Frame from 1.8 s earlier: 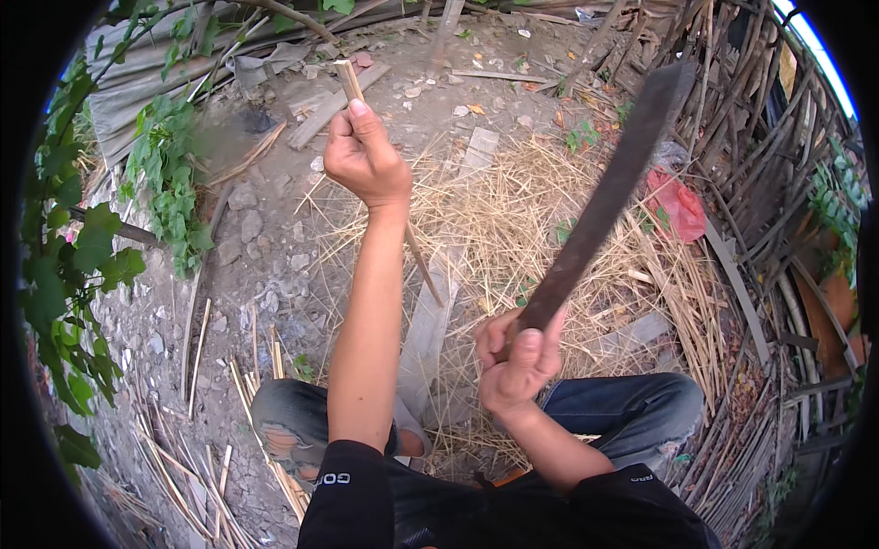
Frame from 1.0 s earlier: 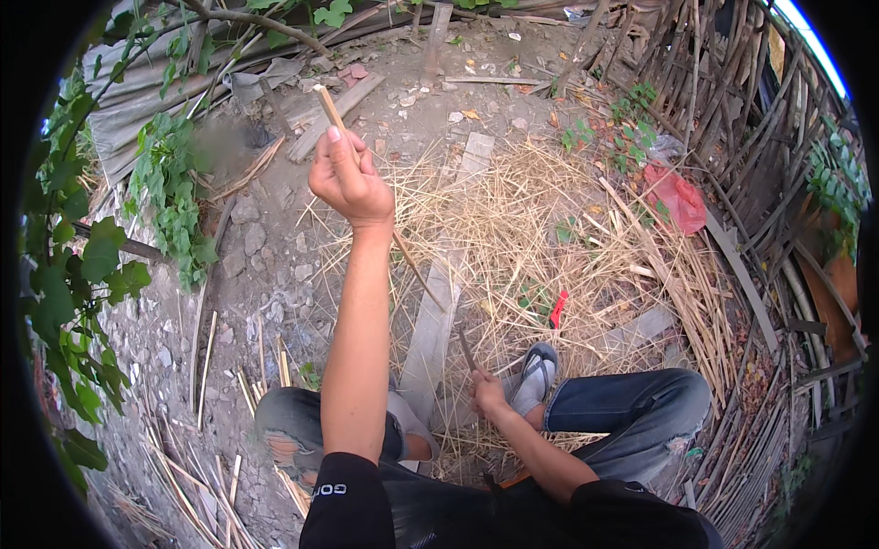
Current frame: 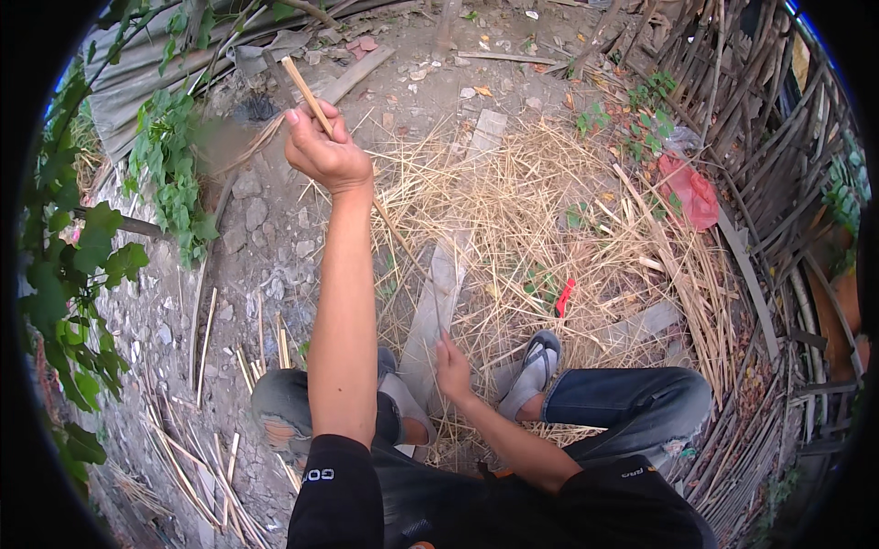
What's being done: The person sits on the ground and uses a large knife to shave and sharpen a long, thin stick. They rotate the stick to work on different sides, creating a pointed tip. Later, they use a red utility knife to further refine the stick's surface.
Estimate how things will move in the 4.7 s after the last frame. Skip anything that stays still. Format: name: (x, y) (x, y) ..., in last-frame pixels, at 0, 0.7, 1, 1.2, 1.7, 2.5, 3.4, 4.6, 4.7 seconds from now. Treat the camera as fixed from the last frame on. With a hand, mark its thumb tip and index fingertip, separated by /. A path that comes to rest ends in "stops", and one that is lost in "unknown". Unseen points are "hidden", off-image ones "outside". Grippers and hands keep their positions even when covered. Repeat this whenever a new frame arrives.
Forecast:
long thin bamboo stick: (379, 209) (352, 207) (335, 204) (332, 209) (338, 205) (343, 179) (323, 146) (387, 234) (391, 230)
large dark machete: (439, 316) (421, 370) (481, 342) (486, 329) (464, 337) (472, 333) (495, 329) (444, 318) (441, 311)
left hand: (279, 118)/(328, 116) (273, 110)/(307, 126) (253, 124)/(299, 146) (246, 135)/(296, 160) (296, 171)/(327, 146) (398, 243)/(390, 227) (313, 133)/(326, 131) (346, 96)/(370, 127) (355, 94)/(376, 126)
right hand: (437, 342)/(439, 324) (430, 392)/(431, 373) (484, 372)/(491, 355) (490, 366)/(498, 350) (470, 375)/(479, 360) (474, 375)/(480, 359) (483, 369)/(490, 354) (453, 370)/(455, 346) (450, 367)/(449, 344)

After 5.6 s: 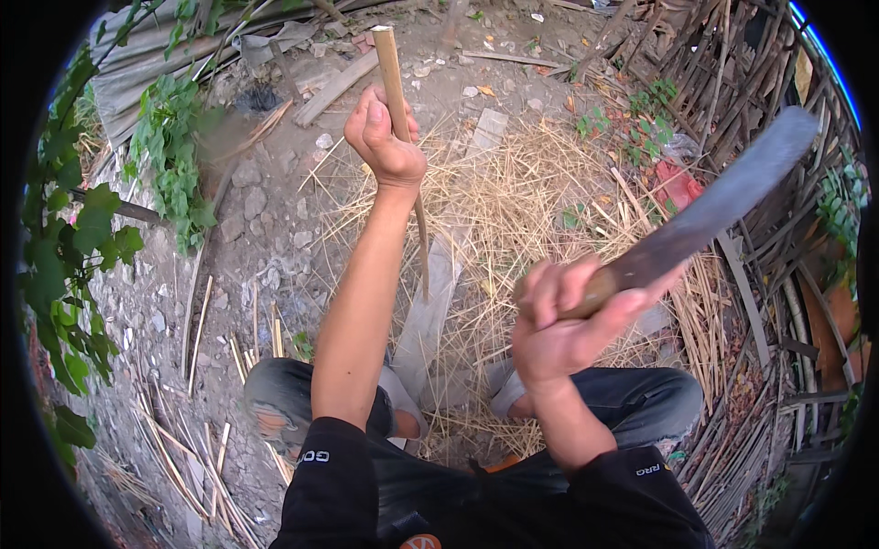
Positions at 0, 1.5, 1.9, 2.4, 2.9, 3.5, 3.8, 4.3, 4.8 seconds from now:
long thin bamboo stick: (419, 213) (382, 202) (361, 205) (366, 213) (355, 218) (375, 216) (356, 219) (394, 206) (418, 217)
large dark machete: (687, 226) (505, 231) (748, 225) (749, 243) (691, 140) (464, 273) (477, 290) (610, 138) (469, 197)
left hand: (366, 97)/(399, 104) (271, 150)/(343, 132) (255, 157)/(324, 135) (265, 162)/(334, 139) (260, 146)/(331, 164) (308, 126)/(359, 162) (285, 120)/(332, 163) (318, 109)/(370, 144) (361, 97)/(399, 141)
right hand: (605, 278)/(613, 226) (530, 326)/(526, 288) (629, 246)/(602, 238) (605, 250)/(614, 236) (579, 226)/(581, 208) (473, 353)/(474, 345) (468, 345)/(468, 338) (536, 217)/(538, 206) (455, 270)/(453, 268)

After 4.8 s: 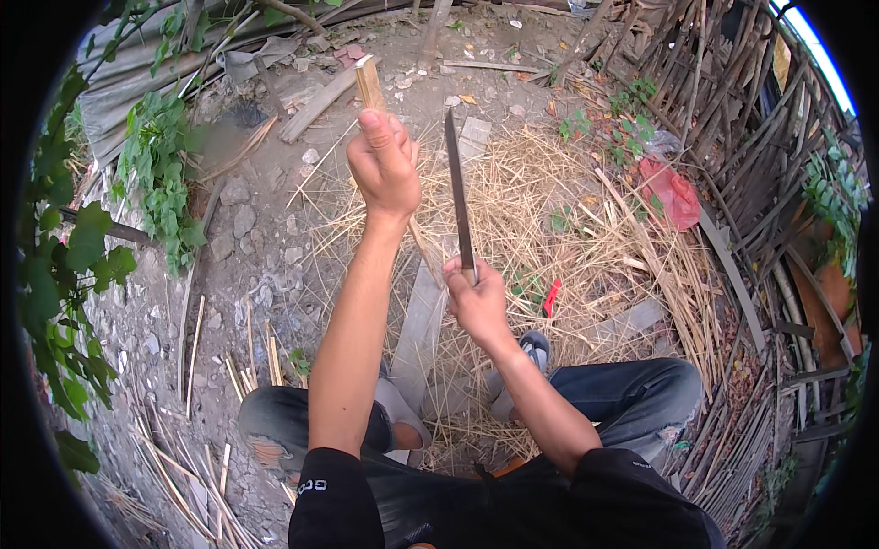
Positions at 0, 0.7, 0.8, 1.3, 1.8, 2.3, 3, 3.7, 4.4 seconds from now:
long thin bamboo stick: (415, 226) (396, 231) (403, 228) (428, 237) (412, 235) (385, 242) (387, 266) (345, 245) (399, 250)
large dark machete: (460, 206) (534, 173) (518, 258) (542, 271) (547, 230) (492, 281) (432, 338) (443, 289) (452, 325)
left hand: (356, 111)/(393, 153) (328, 120)/(367, 164) (347, 115)/(384, 159) (400, 107)/(424, 151) (352, 115)/(392, 155) (297, 146)/(348, 175) (308, 150)/(360, 180) (240, 168)/(296, 186) (328, 135)/(359, 162)
right hand: (450, 278)/(447, 276) (465, 267)/(466, 264) (458, 311)/(457, 309) (460, 303)/(460, 304) (466, 292)/(467, 287) (444, 332)/(441, 329) (438, 365)/(437, 368) (441, 346)/(440, 345) (447, 365)/(445, 366)

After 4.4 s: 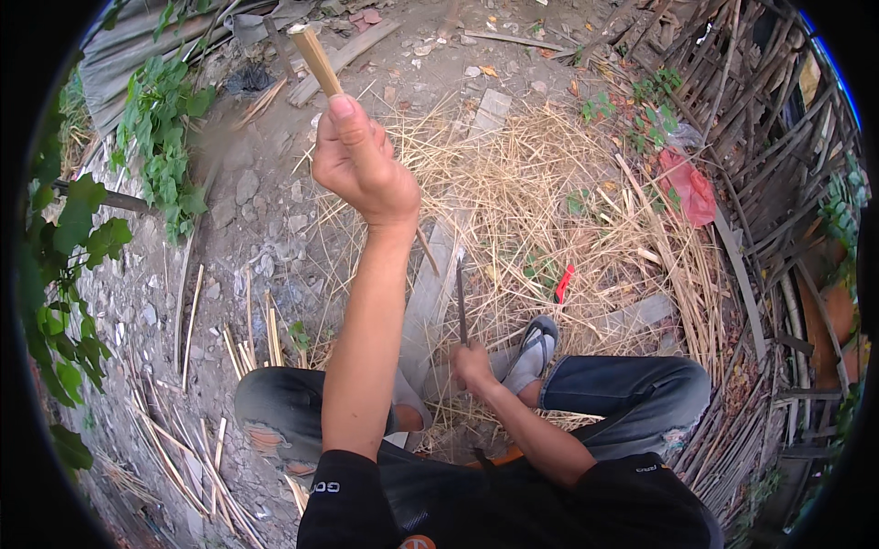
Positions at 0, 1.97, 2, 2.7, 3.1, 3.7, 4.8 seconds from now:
long thin bamboo stick: (419, 233) (333, 229) (338, 226) (432, 290) (488, 380) (506, 293) (408, 231)
large dark machete: (461, 309) hidden hidden (677, 421) (677, 421) hidden hidden
red utility knife: (563, 283) (563, 278) (568, 281) (650, 343) (685, 436) (608, 279) (472, 250)
left hand: (341, 95)/(376, 129) (201, 187)/(235, 206) (199, 187)/(234, 206) (135, 460)/(195, 481) (179, 505)/(240, 529) (361, 462)/(363, 364) (411, 269)/(406, 244)
right hand: (453, 349)/(450, 349) (541, 291)/(558, 280) (544, 289)/(559, 281) (588, 318)/(589, 335) (616, 423)/(630, 434) (483, 317)/(555, 309) (460, 266)/(477, 266)

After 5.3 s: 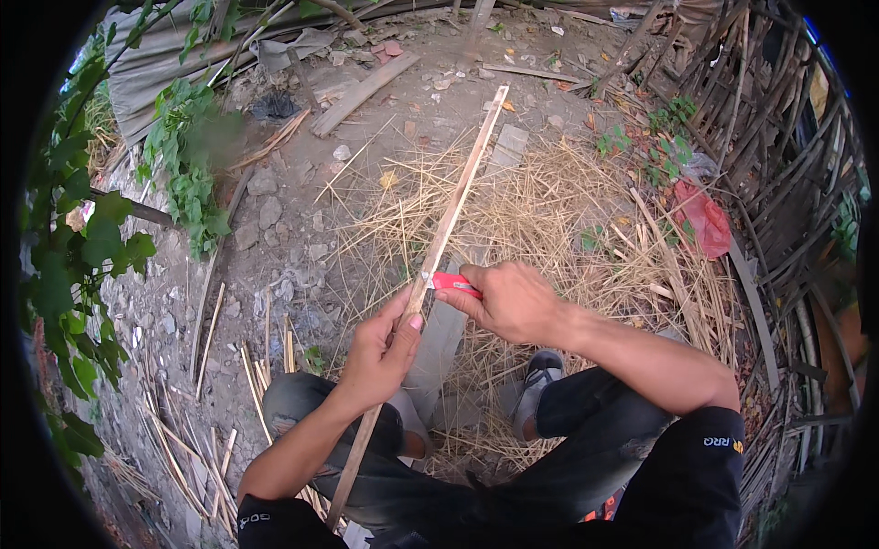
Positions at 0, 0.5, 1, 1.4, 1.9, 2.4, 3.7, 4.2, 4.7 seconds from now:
long thin bamboo stick: (424, 281) (412, 334) (417, 286) (428, 278) (441, 328) (450, 285) (444, 287) (418, 325) (440, 285)
red utility knife: (455, 284) (717, 160) (472, 282) (449, 296) (687, 183) (476, 307) (460, 303) (646, 192) (463, 295)
left hand: (421, 327)/(420, 293) (383, 394)/(392, 357) (407, 317)/(418, 279) (415, 308)/(435, 284) (401, 378)/(426, 357) (428, 319)/(451, 294) (419, 319)/(444, 307) (392, 363)/(420, 343) (434, 322)/(440, 289)
right hand: (453, 289)/(483, 290) (709, 153)/(701, 187) (464, 288)/(497, 299) (441, 309)/(471, 308) (675, 173)/(672, 205) (474, 315)/(501, 320) (455, 309)/(487, 315) (649, 191)/(650, 228) (458, 305)/(489, 307)

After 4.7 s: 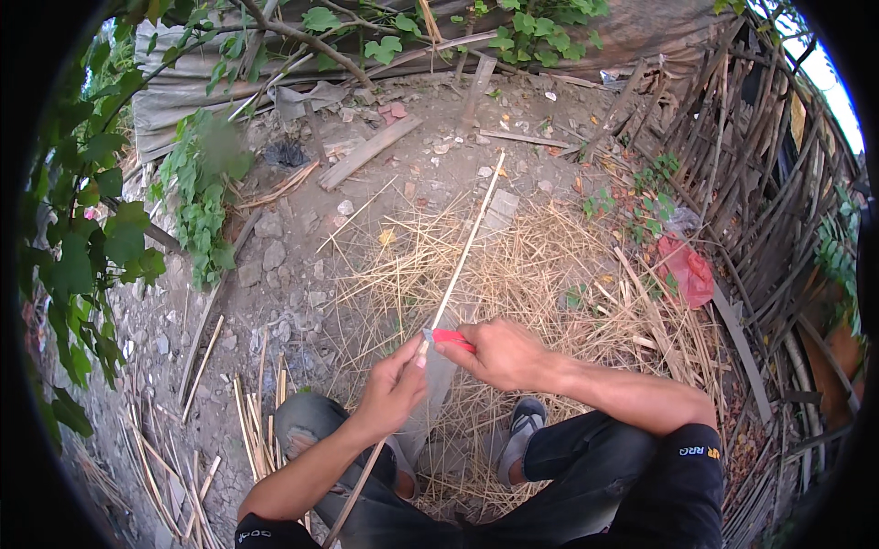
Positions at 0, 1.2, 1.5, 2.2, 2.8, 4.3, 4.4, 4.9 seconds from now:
long thin bamboo stick: (431, 329) (426, 328) (456, 384) (425, 333) (424, 364) (437, 328) (433, 327) (440, 363)
red utility knife: (450, 339) (459, 308) (636, 223) (446, 341) (615, 228) (454, 345) (451, 337) (520, 270)
left hand: (425, 360)/(431, 333) (425, 355)/(422, 325) (418, 429)/(427, 398) (409, 368)/(420, 341) (393, 403)/(416, 380) (419, 372)/(426, 338) (418, 371)/(422, 337) (423, 399)/(429, 362)
right hand: (446, 346)/(474, 351) (459, 302)/(485, 315) (630, 225)/(630, 257) (441, 351)/(468, 348) (617, 227)/(624, 260) (449, 353)/(477, 358) (445, 349)/(472, 350) (511, 269)/(530, 279)

